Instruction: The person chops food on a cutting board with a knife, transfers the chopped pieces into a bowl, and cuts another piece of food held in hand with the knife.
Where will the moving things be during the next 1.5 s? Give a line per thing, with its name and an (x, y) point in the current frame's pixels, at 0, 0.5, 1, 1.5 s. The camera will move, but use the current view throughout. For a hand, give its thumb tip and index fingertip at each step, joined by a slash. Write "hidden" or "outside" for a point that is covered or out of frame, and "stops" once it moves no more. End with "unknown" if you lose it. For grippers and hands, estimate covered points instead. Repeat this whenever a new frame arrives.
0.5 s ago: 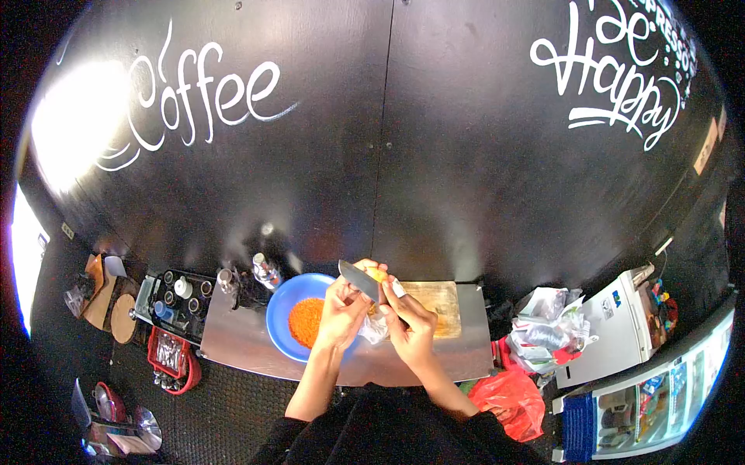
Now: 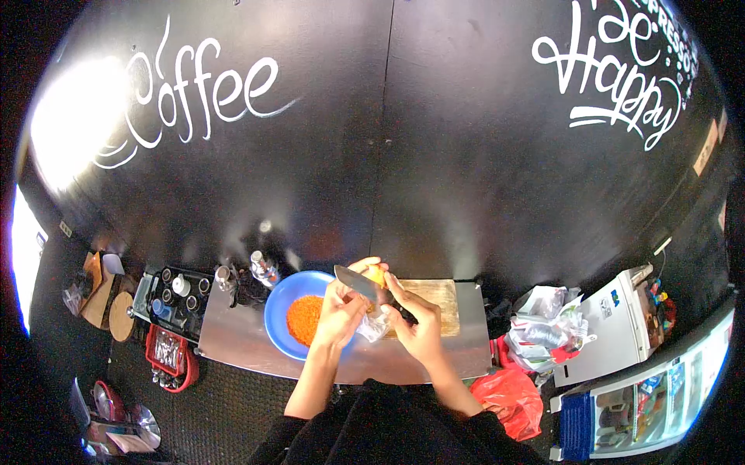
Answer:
kitchen knife with black handle: (371, 292) (371, 291) (369, 278) (377, 278)
right hand: (387, 308)/(392, 277) (386, 307)/(390, 274) (385, 295)/(389, 266) (390, 290)/(398, 259)

